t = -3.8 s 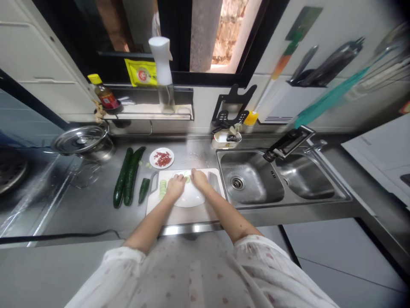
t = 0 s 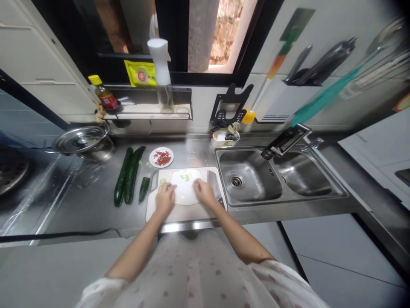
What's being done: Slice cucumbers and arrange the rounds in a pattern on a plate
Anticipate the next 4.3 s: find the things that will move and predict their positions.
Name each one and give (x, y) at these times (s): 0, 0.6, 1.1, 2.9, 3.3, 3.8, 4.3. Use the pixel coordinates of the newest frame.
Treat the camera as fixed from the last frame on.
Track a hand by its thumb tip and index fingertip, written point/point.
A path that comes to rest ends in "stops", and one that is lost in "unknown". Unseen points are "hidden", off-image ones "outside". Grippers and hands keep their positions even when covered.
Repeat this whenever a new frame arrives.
thin cucumber slice: hidden hidden hidden (178, 187) (181, 187) (181, 181) (188, 181)
left hand: (172, 191)/(176, 186) (160, 198)/(159, 194) (161, 196)/(159, 195) (175, 184)/(179, 192) (181, 188)/(179, 186) (182, 186)/(178, 182) (188, 185)/(183, 181)
right hand: (195, 184)/(194, 184) (193, 198)/(191, 198) (195, 201)/(192, 201) (183, 186)/(180, 189) (185, 187)/(183, 189) (186, 186)/(184, 187) (191, 185)/(189, 187)

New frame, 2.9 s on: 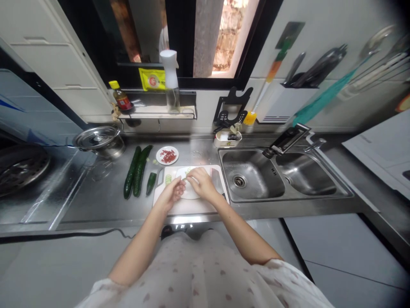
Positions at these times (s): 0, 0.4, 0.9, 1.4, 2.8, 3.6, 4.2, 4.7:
thin cucumber slice: (184, 179) (187, 178) (187, 173) (193, 174) (199, 185) (200, 182) stops
left hand: (181, 175)/(184, 184) (187, 178)/(185, 178) (188, 177)/(184, 174) (193, 177)/(188, 174) (193, 190)/(199, 189) (195, 188)/(201, 185) (195, 185)/(201, 182) (195, 184)/(202, 181)
right hand: (188, 177)/(186, 180) (190, 178)/(188, 180) (191, 178)/(189, 179) (196, 177)/(194, 180) (201, 191)/(202, 191) (201, 188)/(202, 187) (202, 184)/(204, 185) (202, 184)/(203, 184)

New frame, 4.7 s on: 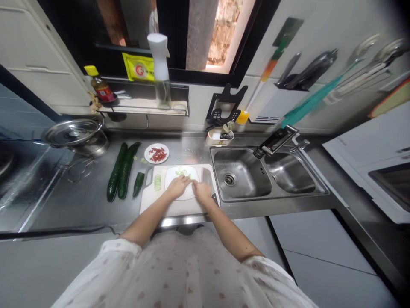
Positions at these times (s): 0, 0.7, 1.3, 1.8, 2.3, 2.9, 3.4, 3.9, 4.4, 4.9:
thin cucumber slice: hidden hidden hidden hidden hidden hidden hidden (157, 186) (160, 184) (173, 183)
left hand: (185, 184)/(193, 181) (186, 184)/(193, 180) (185, 184)/(193, 180) (186, 185)/(193, 182) (174, 195)/(180, 190) (152, 193)/(153, 188) (157, 189)/(152, 186) (158, 187)/(154, 186) (162, 184)/(158, 182) (171, 185)/(167, 176)
right hand: (193, 184)/(194, 183) (193, 184)/(194, 183) (194, 183)/(195, 183) (194, 184)/(194, 185) (193, 189)/(193, 187) (189, 196)/(188, 196) (185, 198)/(184, 199) (186, 198)/(185, 200) (185, 195)/(183, 194) (177, 183)/(173, 177)

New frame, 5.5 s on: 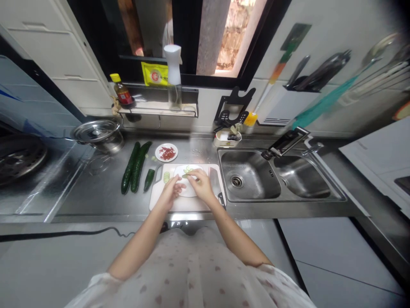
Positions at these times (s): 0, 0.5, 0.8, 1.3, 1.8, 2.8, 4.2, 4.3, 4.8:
thin cucumber slice: (182, 177) (184, 175) (184, 175) (185, 174) (188, 174) (197, 176) stops
left hand: (179, 175)/(181, 179) (184, 177)/(181, 170) (185, 178)/(181, 169) (186, 177)/(182, 168) (187, 177)/(183, 173) (194, 178)/(194, 177) (195, 181)/(199, 178) stops
right hand: (189, 176)/(185, 175) (188, 179)/(185, 179) (187, 180)/(185, 180) (188, 179)/(186, 181) (191, 178)/(190, 179) (202, 175)/(202, 176) (201, 176)/(201, 176) (201, 176)/(201, 176) (204, 176)/(204, 175)

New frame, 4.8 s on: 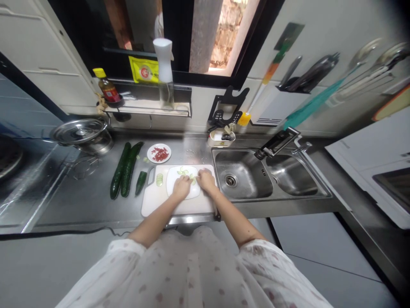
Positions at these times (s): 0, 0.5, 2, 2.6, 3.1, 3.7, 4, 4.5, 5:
right hand: (198, 177)/(198, 175) (198, 177)/(200, 175) (200, 178)/(200, 177) (199, 179)/(200, 179) (200, 179)/(201, 179) (200, 179)/(201, 178) (202, 177)/(201, 177) (204, 180)/(202, 178) (204, 185)/(201, 185)

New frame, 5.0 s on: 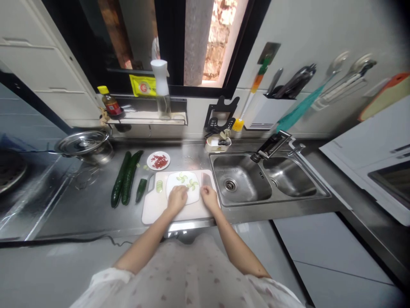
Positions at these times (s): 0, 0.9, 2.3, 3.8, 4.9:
thin cucumber slice: hidden (158, 187) (164, 183) (179, 183) (183, 185)
left hand: (184, 193)/(188, 189) (158, 189)/(156, 189) (165, 183)/(163, 182) (178, 183)/(176, 179) (181, 189)/(181, 185)
right hand: (203, 189)/(200, 189) (202, 196)/(200, 195) (192, 189)/(190, 189) (183, 184)/(180, 187) (187, 191)/(184, 190)

